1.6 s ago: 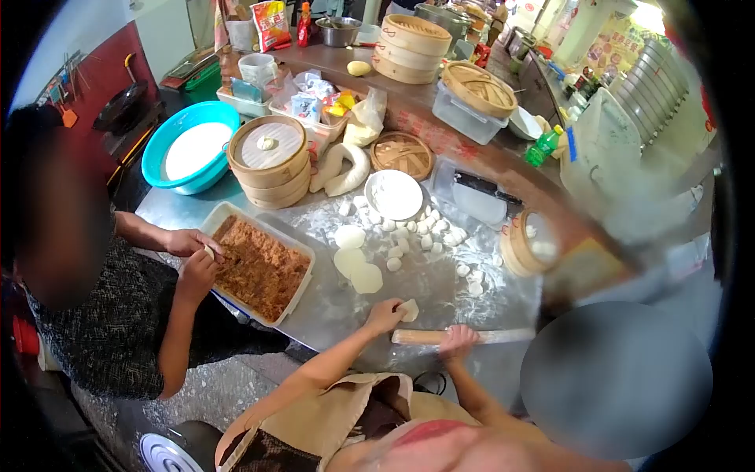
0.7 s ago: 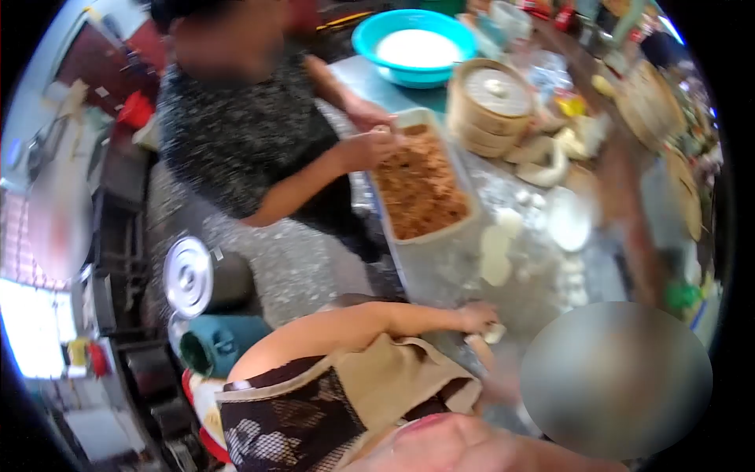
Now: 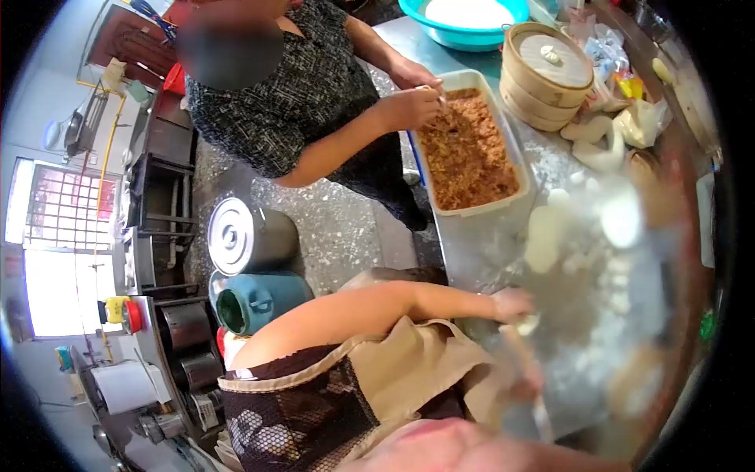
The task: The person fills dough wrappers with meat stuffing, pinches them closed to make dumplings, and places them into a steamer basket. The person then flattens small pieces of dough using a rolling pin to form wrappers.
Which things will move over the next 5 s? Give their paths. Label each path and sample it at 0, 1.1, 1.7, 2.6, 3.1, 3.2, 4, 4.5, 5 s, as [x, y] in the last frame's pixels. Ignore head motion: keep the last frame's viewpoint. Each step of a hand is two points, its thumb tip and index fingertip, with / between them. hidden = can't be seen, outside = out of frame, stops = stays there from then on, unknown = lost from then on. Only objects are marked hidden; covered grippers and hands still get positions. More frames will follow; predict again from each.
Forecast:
long wooden rolling pin: [530, 378] [529, 382] [540, 389] [547, 394] [533, 393] [550, 385] [556, 368] [543, 389] [542, 386]
round dough wrapper: [527, 323] [527, 323] [512, 315] [525, 331] [532, 339] [532, 336] [528, 312] [531, 277] [531, 277]
left hand: [522, 320]/[523, 315] [523, 321]/[525, 316] [515, 311]/[518, 308] [555, 347]/[556, 339] [545, 329]/[544, 324] [545, 332]/[546, 324] [537, 304]/[537, 298] [574, 318]/[590, 318] [582, 327]/[595, 306]
right hand: [532, 366]/[537, 364] [528, 362]/[533, 362] [541, 381]/[545, 378] [573, 357]/[574, 361] [537, 363]/[537, 370] [563, 344]/[569, 351] [557, 323]/[561, 330] [545, 379]/[547, 379] [541, 379]/[546, 377]

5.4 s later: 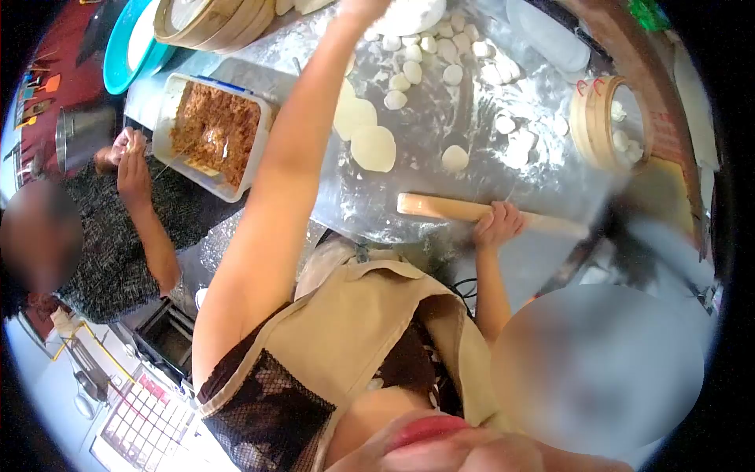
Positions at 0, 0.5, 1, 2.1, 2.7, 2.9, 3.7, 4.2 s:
long wooden rolling pin: [495, 215] [502, 214] [501, 213] [509, 218] [517, 235] [517, 220] [504, 222] [499, 214]
round dough wrapper: [455, 158] [455, 158] [455, 158] [509, 190] [478, 207] [474, 204] [457, 193] [446, 185]
left hand: outside [427, 7]/[431, 1] [514, 91]/[515, 58] [489, 189]/[515, 188] [487, 205]/[495, 198] [486, 187]/[488, 179] [461, 183]/[460, 173] [444, 174]/[439, 166]
right hand: [490, 211]/[497, 203] [490, 212]/[499, 203] [490, 211]/[498, 202] [486, 211]/[498, 204] [496, 208]/[504, 209] [502, 185]/[510, 189] [479, 191]/[488, 186] [470, 190]/[480, 184]

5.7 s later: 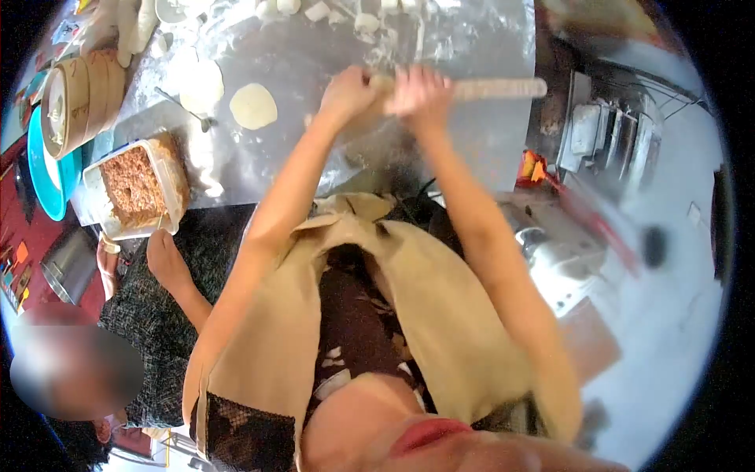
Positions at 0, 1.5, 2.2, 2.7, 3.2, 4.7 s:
long wooden rolling pin: [434, 92] [415, 74] [447, 105] [461, 104] [448, 93] [421, 72]
round dough wrapper: [380, 86] [334, 84] [228, 51] stops
round dough wrapper: hidden hidden hidden hidden [385, 86] [334, 81]
left hand: [375, 79]/[365, 78] [320, 69]/[313, 66] [379, 32]/[376, 15] [400, 30]/[395, 4] [375, 66]/[372, 66] [323, 67]/[317, 68]
right hand: [395, 76]/[409, 75] [370, 85]/[381, 76] [427, 95]/[436, 95] [431, 91]/[437, 91] [407, 64]/[415, 62] [372, 61]/[379, 52]

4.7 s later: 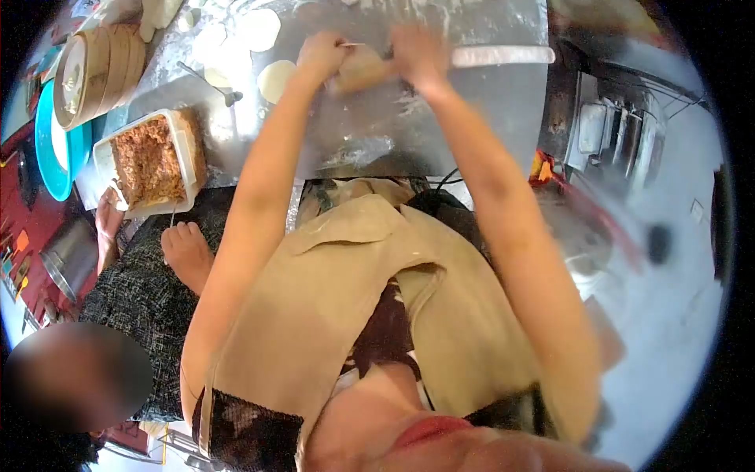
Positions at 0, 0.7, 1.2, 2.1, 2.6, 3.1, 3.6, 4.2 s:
long wooden rolling pin: [444, 59] [432, 52] [480, 100] [485, 97] [477, 95] [472, 85] [465, 74] [464, 73]
round dough wrapper: [360, 64] [344, 75] [260, 39] stops
left hand: [352, 48]/[344, 50] [346, 50]/[335, 52] [346, 5]/outside outside [389, 18]/[396, 2] [92, 47]/[19, 139] [293, 123]/[290, 129] [259, 114]/[282, 123]
right hand: [397, 46]/[404, 38] [365, 20]/[374, 14] [459, 93]/[465, 90] [457, 95]/[463, 87] [456, 93]/[459, 85] [450, 81]/[454, 72] [453, 63]/[459, 65] [451, 63]/[457, 59]

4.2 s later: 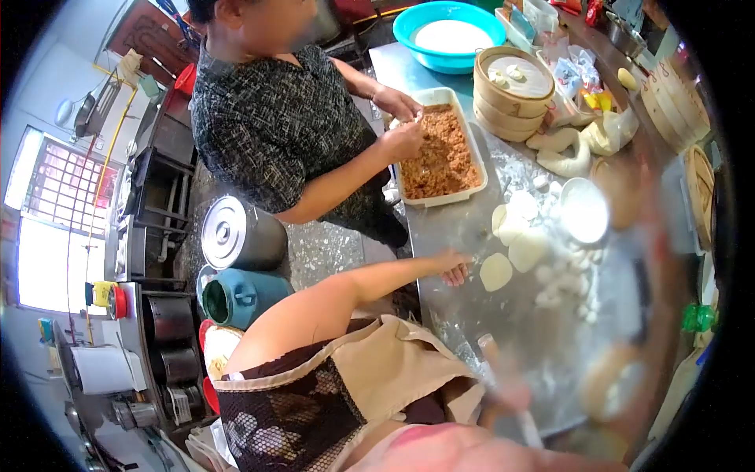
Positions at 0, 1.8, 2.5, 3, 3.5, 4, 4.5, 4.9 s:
long wooden rolling pin: [512, 392] hidden [514, 391] [516, 396] [517, 400] [517, 402] [519, 405] [504, 405]
left hand: [472, 257]/[463, 274] [372, 113]/[301, 85] [496, 227]/[502, 212] [579, 292]/[592, 280] [558, 353]/[573, 344] [560, 374]/[572, 369] [564, 359]/[578, 334] [550, 339]/[570, 327]

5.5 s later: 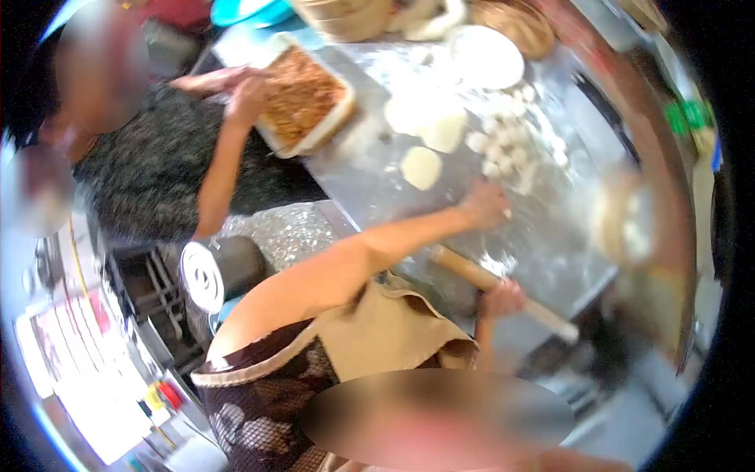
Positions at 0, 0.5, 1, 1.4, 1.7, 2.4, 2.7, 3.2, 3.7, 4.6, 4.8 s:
long wooden rolling pin: [505, 294] [515, 283] [516, 283] [514, 279] [524, 271] [509, 266] [509, 257] [490, 271] [500, 284] [513, 279] [522, 273]
round dough wrapper: hidden hidden hidden hidden hidden [469, 224] [468, 215] [454, 221] [528, 188] [479, 231] [483, 233]
left hand: [502, 218]/[505, 208] [496, 220]/[501, 210] [500, 219]/[499, 211] [518, 215]/[528, 193] [490, 231]/[494, 226] [471, 217]/[468, 210] [469, 210]/[465, 203] [455, 206]/[451, 202] [522, 187]/[519, 177] [480, 220]/[477, 214] [486, 232]/[481, 225]
right hand: [499, 280]/[504, 277] [508, 269]/[512, 271] [504, 266]/[510, 267] [504, 261]/[507, 265] [520, 230]/[522, 235] [498, 225]/[508, 229] [491, 221]/[502, 221] [476, 230]/[488, 231] [484, 266]/[491, 267] [506, 250]/[512, 254] [518, 238]/[522, 242]

